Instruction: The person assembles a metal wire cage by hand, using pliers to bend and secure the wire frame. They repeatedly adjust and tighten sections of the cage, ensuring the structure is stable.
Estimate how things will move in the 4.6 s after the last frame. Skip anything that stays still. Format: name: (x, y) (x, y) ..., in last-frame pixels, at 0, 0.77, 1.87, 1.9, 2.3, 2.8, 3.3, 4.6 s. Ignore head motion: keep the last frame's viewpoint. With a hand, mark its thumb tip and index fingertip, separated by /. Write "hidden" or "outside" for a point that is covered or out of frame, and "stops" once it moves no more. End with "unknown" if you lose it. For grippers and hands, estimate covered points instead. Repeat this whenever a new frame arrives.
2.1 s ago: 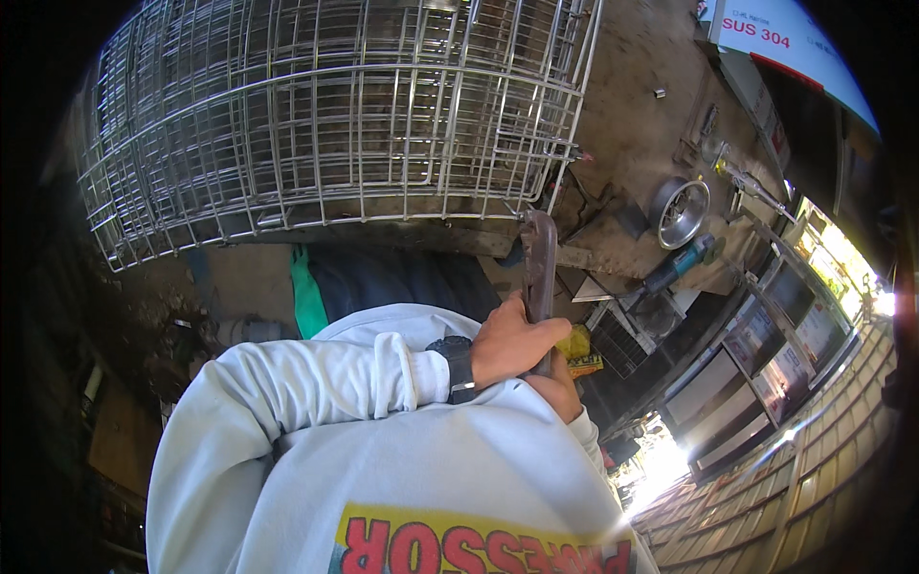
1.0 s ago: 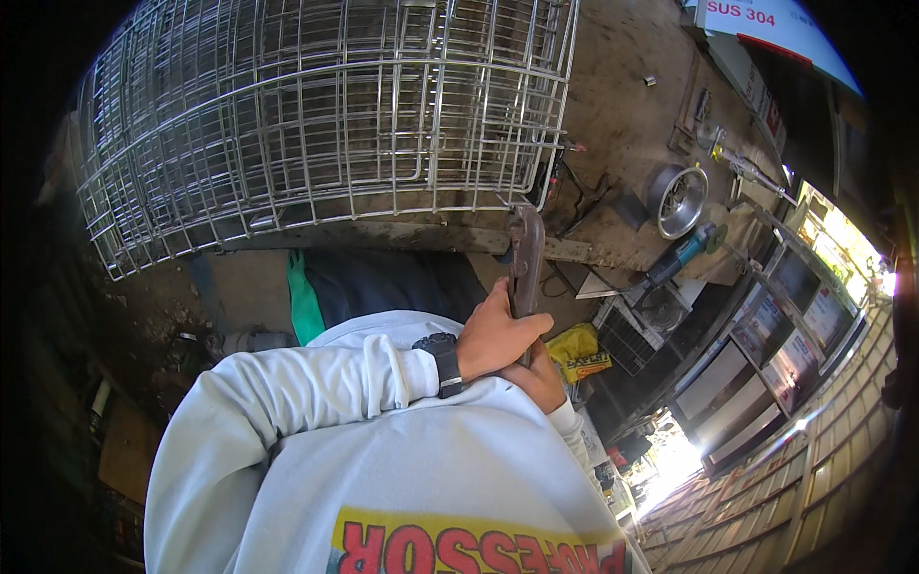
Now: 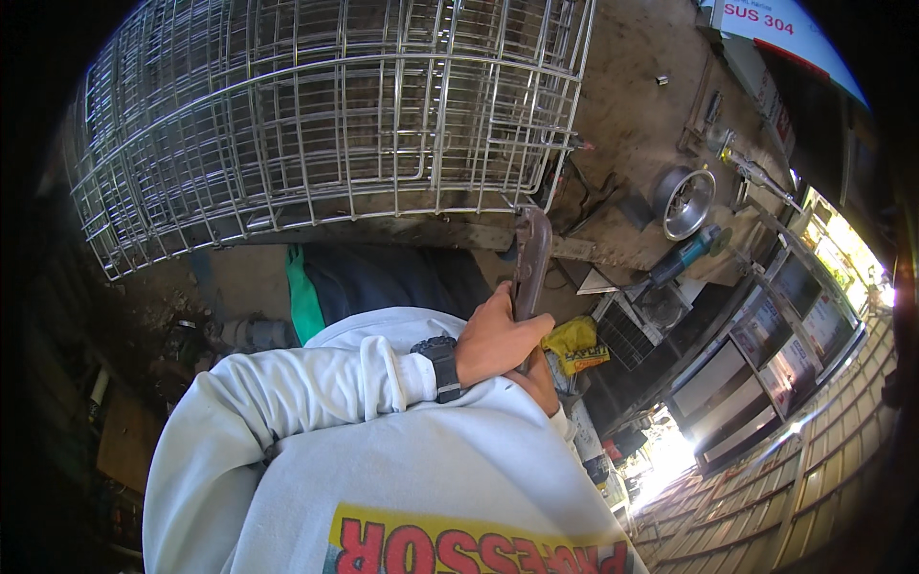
large rusty pliers: (530, 276) (543, 294) (579, 283) (580, 280) (565, 287) (558, 319) (511, 300) (539, 261)
folded steel wire cage: (324, 95) (324, 95) (324, 95) (324, 95) (324, 95) (303, 16) outside (347, 42)
left hand: (544, 315)/(522, 299) (576, 320)/(559, 315) (616, 291)/(604, 355) (616, 293)/(606, 353) (613, 307)/(606, 345) (510, 237)/(516, 196) (480, 173)/(485, 162) (559, 298)/(549, 273)
right hand: (490, 368)/(504, 321) (529, 385)/(517, 355) (592, 396)/(566, 374) (590, 398)/(569, 377) (571, 394)/(572, 378) (552, 368)/(525, 350) (494, 322)/(477, 330) (509, 346)/(521, 279)

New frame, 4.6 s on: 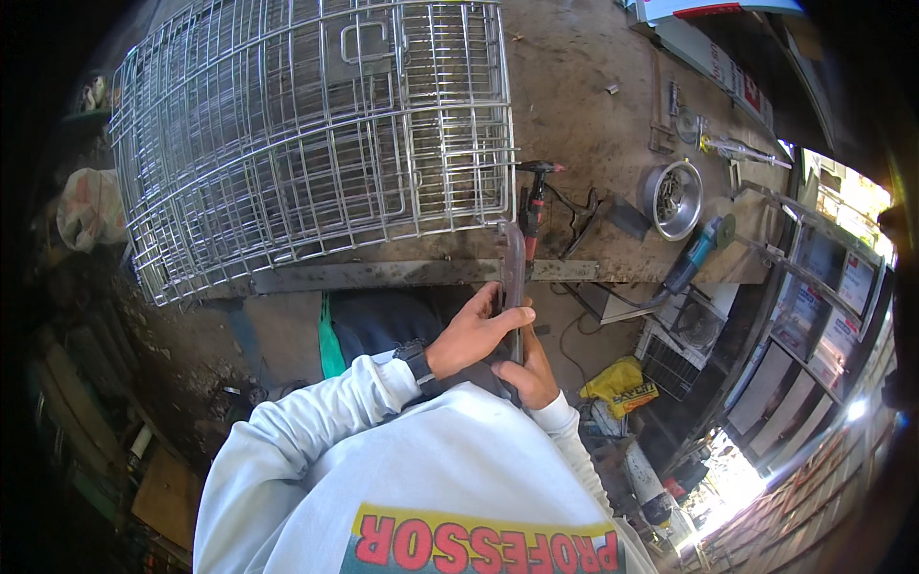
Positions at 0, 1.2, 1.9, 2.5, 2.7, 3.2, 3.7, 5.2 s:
left hand: (530, 312)/(525, 295) (539, 295)/(531, 299) (541, 295)/(526, 291) (538, 299)/(521, 297) (535, 298)/(518, 299) (526, 302)/(508, 297) (517, 304)/(506, 293) (516, 295)/(503, 291)
right hand: (497, 368)/(504, 306) (513, 364)/(505, 314) (504, 364)/(511, 302) (498, 365)/(509, 303) (494, 376)/(505, 320) (490, 372)/(489, 324) (481, 368)/(487, 319) (483, 342)/(489, 308)

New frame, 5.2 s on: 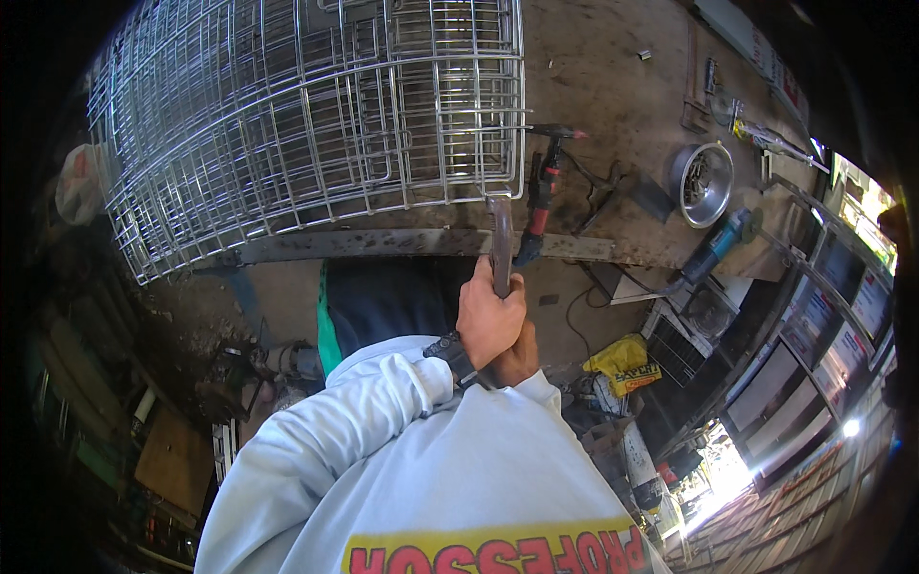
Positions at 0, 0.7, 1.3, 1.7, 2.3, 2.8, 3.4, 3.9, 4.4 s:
right hand: (478, 326)/(488, 287) (481, 336)/(491, 288) (480, 334)/(495, 286) (482, 330)/(489, 292) (475, 351)/(487, 293) (485, 351)/(495, 302) (485, 350)/(497, 297) (497, 341)/(498, 308) (489, 337)/(492, 309)

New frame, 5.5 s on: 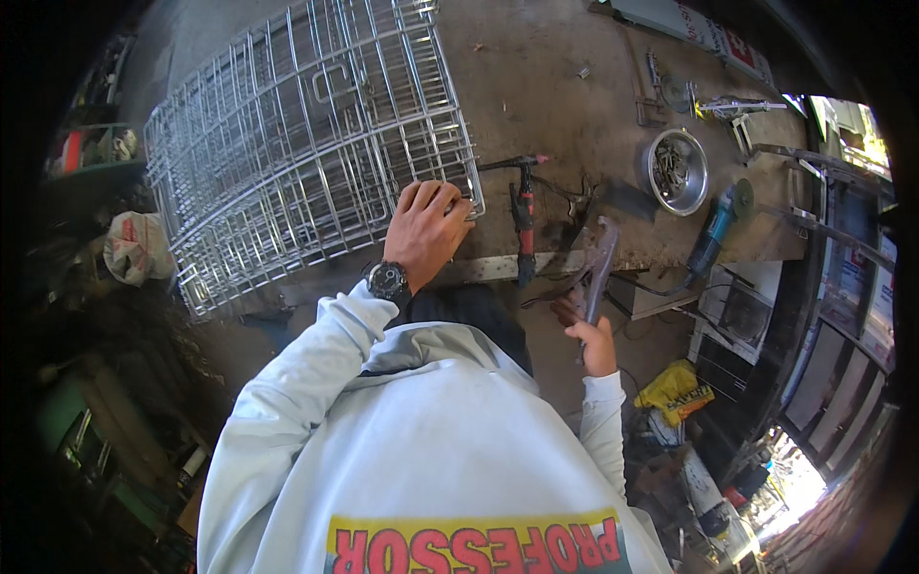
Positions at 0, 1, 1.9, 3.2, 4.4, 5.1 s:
large rusty pliers: (593, 280) (570, 242) (459, 326) (333, 325) (333, 317) (358, 317)
folded steel wire cage: (304, 151) (293, 146) (295, 152) (302, 175) stops
left hand: (470, 227)/(466, 207) (416, 245)/(401, 211) (315, 269)/(310, 253) (330, 335)/(354, 339) (327, 312)/(353, 319) (366, 348)/(374, 340)
right hand: (572, 331)/(564, 306) (560, 289)/(555, 271) (439, 370)/(443, 342) (319, 401)/(344, 360) (318, 383)/(353, 340) (347, 397)/(365, 362)

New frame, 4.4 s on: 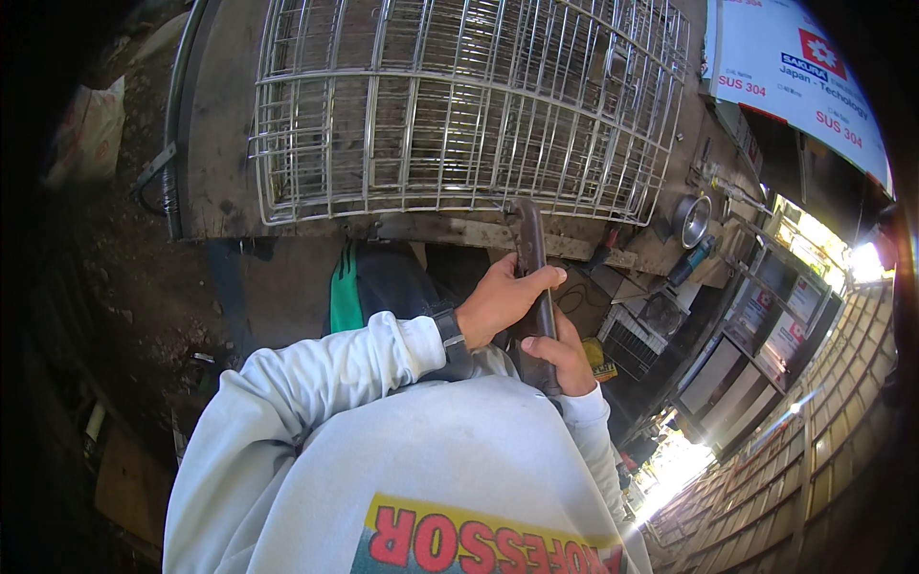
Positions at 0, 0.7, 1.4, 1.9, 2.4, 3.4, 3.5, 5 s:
large rusty pliers: (533, 273) (523, 273) (506, 271) (482, 252) (488, 247) (506, 302) (505, 306) (497, 287)
folded steel wire cage: (471, 93) (471, 93) (471, 93) (471, 93) (471, 93) (487, 87) (480, 93) (449, 107)
left hand: (557, 271)/(548, 278) (547, 307)/(530, 298) (533, 309)/(519, 291) (501, 293)/(490, 252) (512, 287)/(498, 251) (471, 222)/(470, 207) (472, 220)/(471, 207) (519, 301)/(506, 298)
right hand: (529, 344)/(522, 296) (511, 356)/(506, 318) (494, 335)/(500, 315) (459, 306)/(477, 250) (464, 307)/(475, 246) (472, 364)/(473, 311) (474, 364)/(474, 310) (480, 350)/(480, 308)

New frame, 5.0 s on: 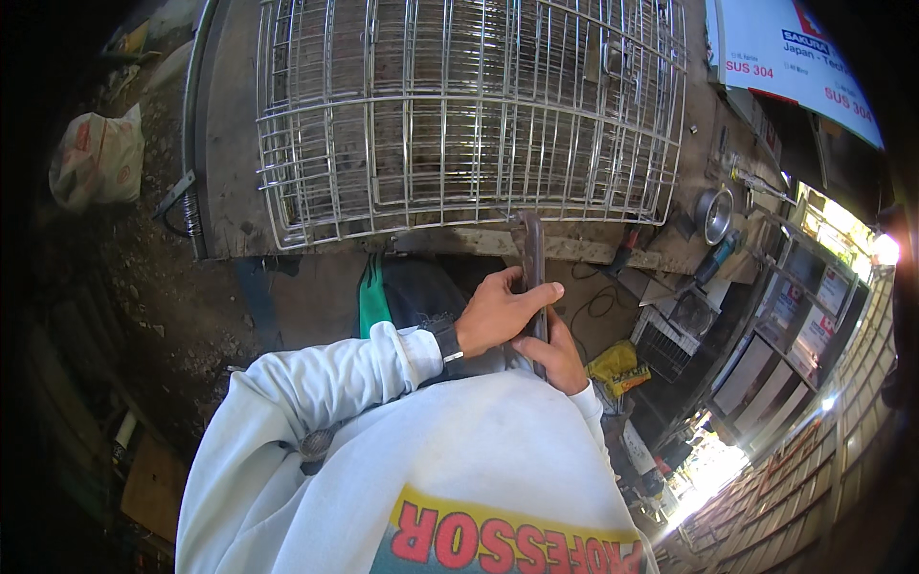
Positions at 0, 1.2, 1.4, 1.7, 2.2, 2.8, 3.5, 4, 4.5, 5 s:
large rusty pliers: (533, 276) (534, 283) (528, 282) (524, 282) (532, 272) (516, 266) (510, 261) (505, 260) (502, 258) (499, 253)
left hand: (555, 287)/(542, 287) (558, 394)/(522, 337) (548, 389)/(519, 338) (547, 384)/(521, 329) (559, 297)/(533, 274) (545, 291)/(526, 265) (533, 280)/(517, 259) (538, 289)/(512, 267) (524, 276)/(510, 276) (527, 273)/(506, 266)
right hand: (519, 339)/(517, 299) (522, 342)/(515, 310) (515, 337)/(509, 309) (512, 333)/(508, 305) (512, 334)/(517, 287) (502, 343)/(506, 290) (483, 329)/(497, 275) (478, 340)/(494, 287) (480, 331)/(487, 292) (471, 313)/(477, 272)

